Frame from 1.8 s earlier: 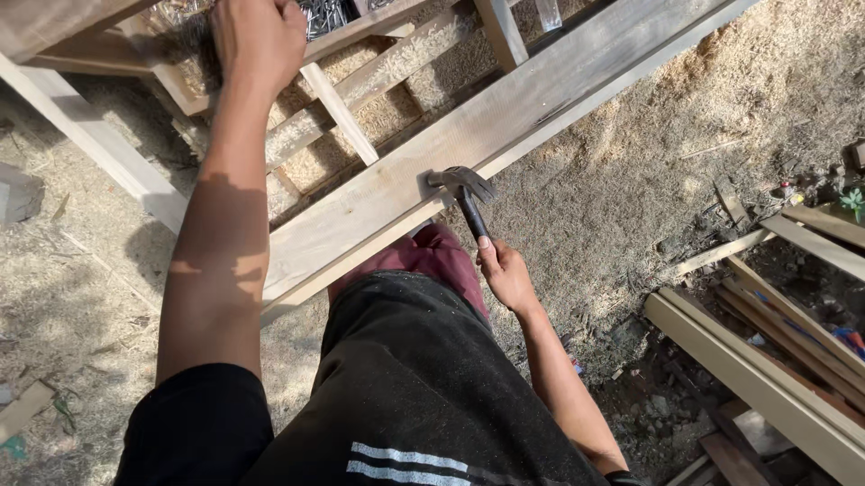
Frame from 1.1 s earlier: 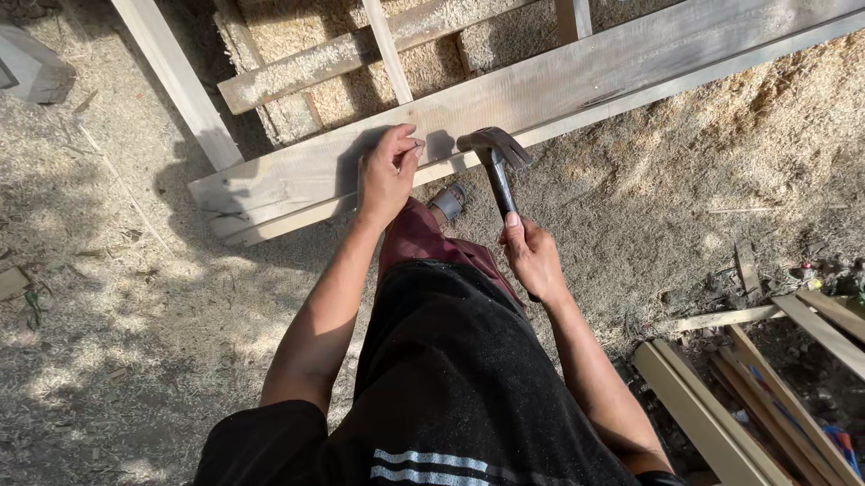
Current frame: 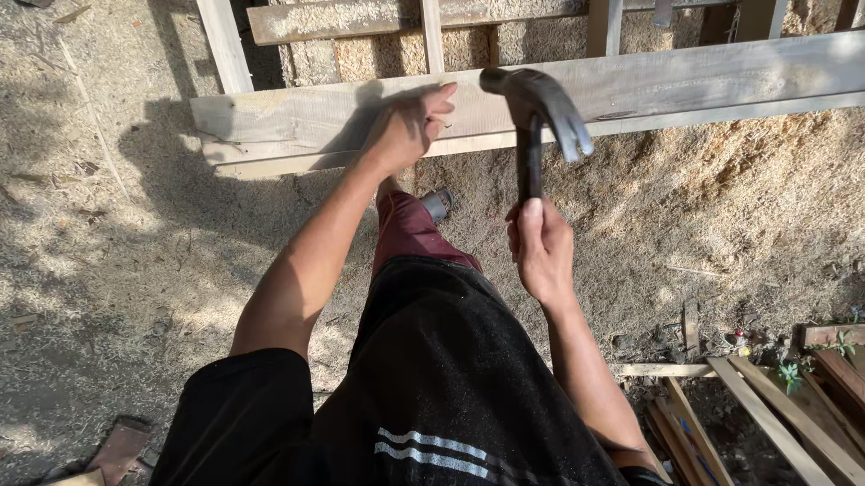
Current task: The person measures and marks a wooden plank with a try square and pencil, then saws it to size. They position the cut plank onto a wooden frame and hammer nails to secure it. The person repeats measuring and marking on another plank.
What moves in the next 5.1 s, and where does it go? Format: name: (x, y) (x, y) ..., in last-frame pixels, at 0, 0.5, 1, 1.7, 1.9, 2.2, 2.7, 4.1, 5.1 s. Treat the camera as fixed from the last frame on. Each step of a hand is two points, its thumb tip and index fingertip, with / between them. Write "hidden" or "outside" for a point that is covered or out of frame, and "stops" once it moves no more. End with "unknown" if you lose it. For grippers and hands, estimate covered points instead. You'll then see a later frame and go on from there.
claw hammer: (530, 142) (543, 167) (476, 176) outside outside outside stops
metal try square: (662, 12) (662, 12) (662, 12) (662, 12) (662, 12) outside outside (217, 96) (235, 88)
small metal nail: (443, 123) (444, 141) hidden hidden hidden hidden hidden hidden hidden
left hand: (430, 114)/(442, 82) (386, 76)/(370, 108) (391, 66)/(371, 108) (389, 69)/(371, 99) (390, 68)/(376, 93) (393, 71)/(379, 94) (404, 82)/(396, 90) (297, 172)/(281, 140) (296, 165)/(290, 135)
right hand: (535, 215)/(515, 232) (522, 221)/(508, 231) (487, 200)/(498, 215) outside outside outside/(659, 9) (675, 80)/(660, 99) (221, 50)/(237, 61) (214, 33)/(218, 35)

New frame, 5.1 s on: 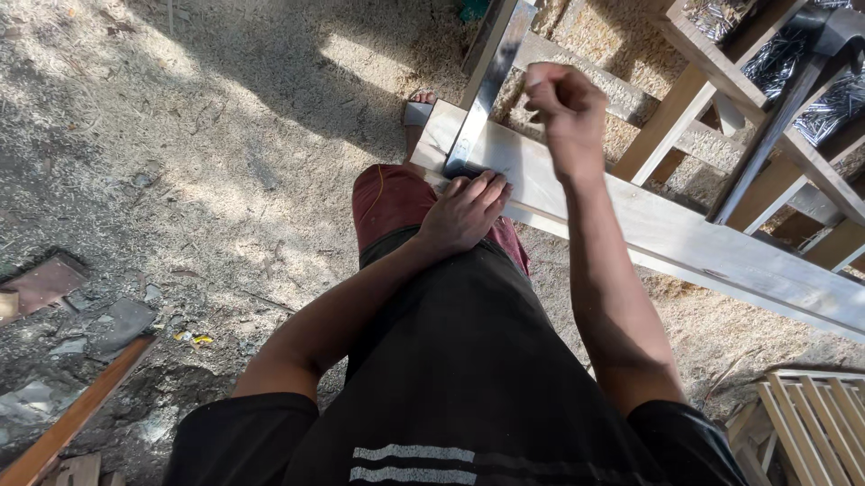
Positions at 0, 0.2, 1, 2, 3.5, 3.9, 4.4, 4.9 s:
metal try square: (480, 111) (469, 118) (476, 109) (491, 82) (731, 331) (820, 441) outside outside
yellow pencil: hidden hidden hidden (443, 160) (649, 393) (727, 402) (752, 419) (864, 421)
left hand: (496, 213)/(506, 185) (492, 213)/(500, 187) (496, 212)/(499, 191) (498, 209)/(495, 195) (734, 385)/(725, 368) (809, 473)/(814, 453) outside outside
right hand: (533, 94)/(528, 90) (598, 192)/(589, 171) (514, 170)/(493, 137) (440, 146)/(452, 149) (654, 409)/(652, 397) (724, 421)/(722, 408) (758, 435)/(748, 423) outside/(864, 428)

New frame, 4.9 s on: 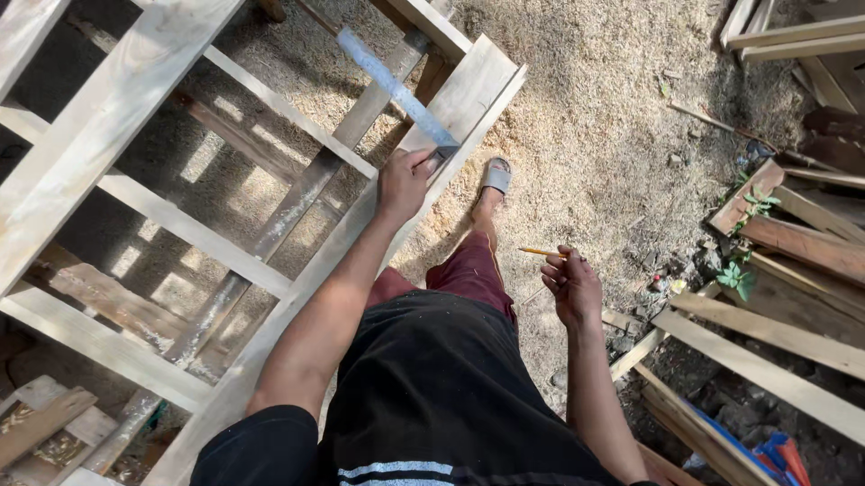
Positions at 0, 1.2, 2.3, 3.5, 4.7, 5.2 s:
metal try square: (411, 104) (476, 39) (468, 38) (378, 134) stops
yellow pencil: (543, 252) (580, 24) outside hidden hidden (484, 11)
left hand: (433, 161)/(430, 151) (494, 82)/(491, 77) (491, 90)/(491, 85) (321, 113)/(315, 144) (301, 96)/(301, 118) (300, 100)/(295, 113)
right hand: (575, 251)/(562, 248) (595, 7)/(584, 17) outside (486, 57)/(496, 64) (491, 26)/(505, 30) (483, 41)/(498, 42)

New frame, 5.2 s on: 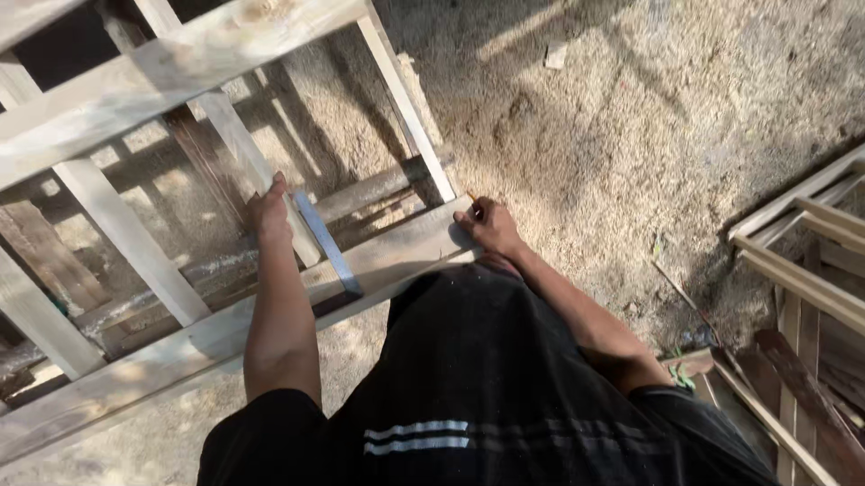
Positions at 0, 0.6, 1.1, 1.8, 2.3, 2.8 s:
yellow pencil: (473, 200) hidden hidden (57, 414) outside outside
left hand: (282, 183)/(278, 183) (276, 205)/(277, 201) (301, 436)/(307, 424) (267, 485)/(280, 476) outside outside
right hand: (456, 228)/(474, 228) (453, 222)/(468, 222) (458, 207)/(471, 195) (87, 438)/(84, 414) (2, 462)/outside outside

